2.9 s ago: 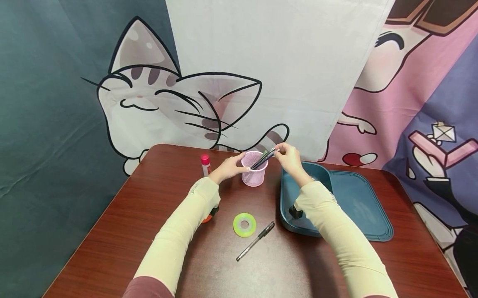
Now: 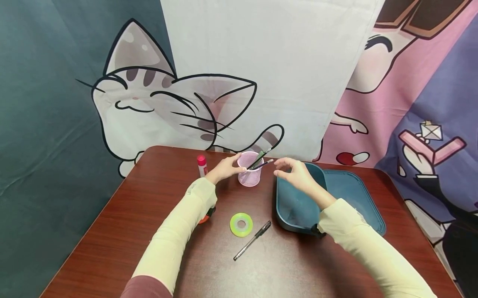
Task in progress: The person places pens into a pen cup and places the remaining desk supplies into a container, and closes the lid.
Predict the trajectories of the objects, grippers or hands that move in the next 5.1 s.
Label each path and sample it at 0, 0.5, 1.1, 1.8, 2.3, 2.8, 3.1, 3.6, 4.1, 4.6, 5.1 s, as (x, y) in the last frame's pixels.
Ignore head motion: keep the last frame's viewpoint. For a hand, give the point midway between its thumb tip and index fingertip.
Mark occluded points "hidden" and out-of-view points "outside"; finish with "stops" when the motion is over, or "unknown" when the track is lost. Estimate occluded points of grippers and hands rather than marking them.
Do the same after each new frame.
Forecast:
right hand: (274, 169) (267, 187) (262, 204) (258, 223) (253, 233) (255, 235) (257, 238) (262, 244) (265, 248) stops

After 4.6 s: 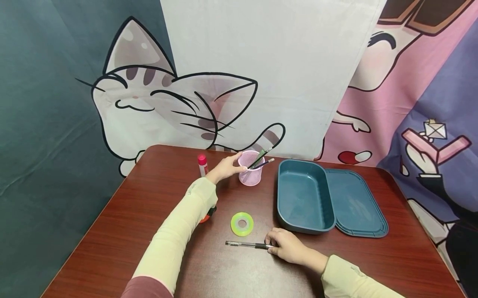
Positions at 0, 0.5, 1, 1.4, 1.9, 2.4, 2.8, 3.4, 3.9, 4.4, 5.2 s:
clear pen with black cap: (249, 245) (246, 244) (255, 219) (264, 197) (270, 174) (271, 167) (268, 163) (264, 160) (261, 159) (258, 162) (255, 164)
right hand: (267, 250) (268, 250) (277, 227) (285, 204) (290, 180) (287, 169) (283, 162) (278, 154) (275, 152) (269, 153) (263, 156)

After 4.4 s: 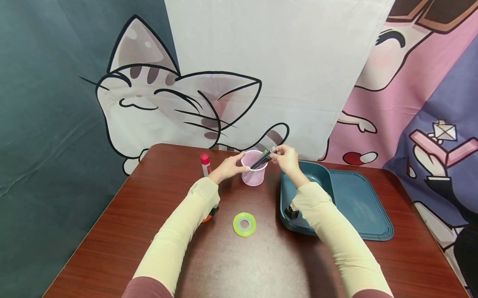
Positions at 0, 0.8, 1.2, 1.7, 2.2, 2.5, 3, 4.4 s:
left hand: (247, 160) (247, 160) (247, 160) (247, 160) (246, 160) (247, 160) (246, 160) (210, 155)
right hand: (272, 153) (267, 156) (267, 159) (269, 163) (278, 165) (285, 165) (303, 170) (335, 183)

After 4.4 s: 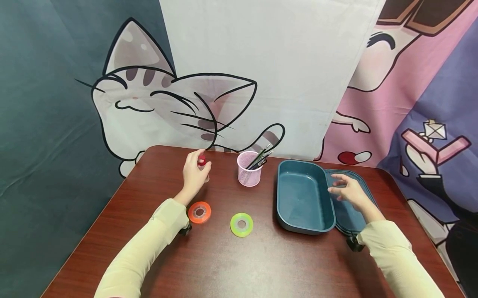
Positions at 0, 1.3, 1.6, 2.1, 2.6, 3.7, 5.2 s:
glue bottle with red cap: (203, 167) (203, 169) (203, 168) (207, 167) (219, 166) (264, 175) (305, 199)
left hand: (206, 156) (201, 165) (201, 166) (206, 163) (218, 161) (264, 171) (307, 194)

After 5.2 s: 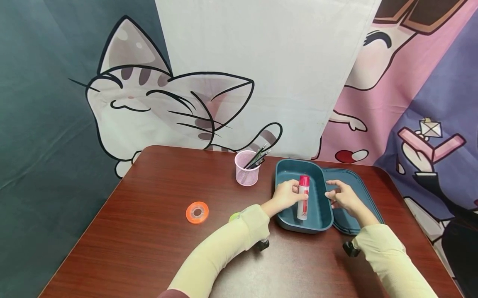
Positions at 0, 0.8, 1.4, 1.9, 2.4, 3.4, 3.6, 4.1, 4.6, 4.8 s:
glue bottle with red cap: (303, 198) (307, 204) (306, 207) (313, 210) stops
left hand: (305, 193) (309, 200) (308, 202) (308, 194) (309, 189) (271, 191) (264, 197) (251, 212) (239, 222) (239, 224)

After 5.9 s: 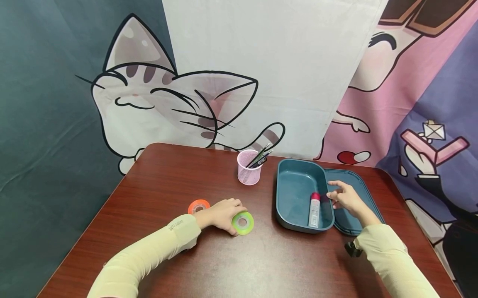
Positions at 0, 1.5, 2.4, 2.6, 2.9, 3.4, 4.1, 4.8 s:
green tape roll: (243, 223) (260, 205) (286, 194) (291, 193) (296, 195) (301, 201) (298, 207) (297, 209)
left hand: (242, 225) (260, 209) (286, 196) (290, 196) (295, 197) (300, 203) (298, 208) (297, 208)

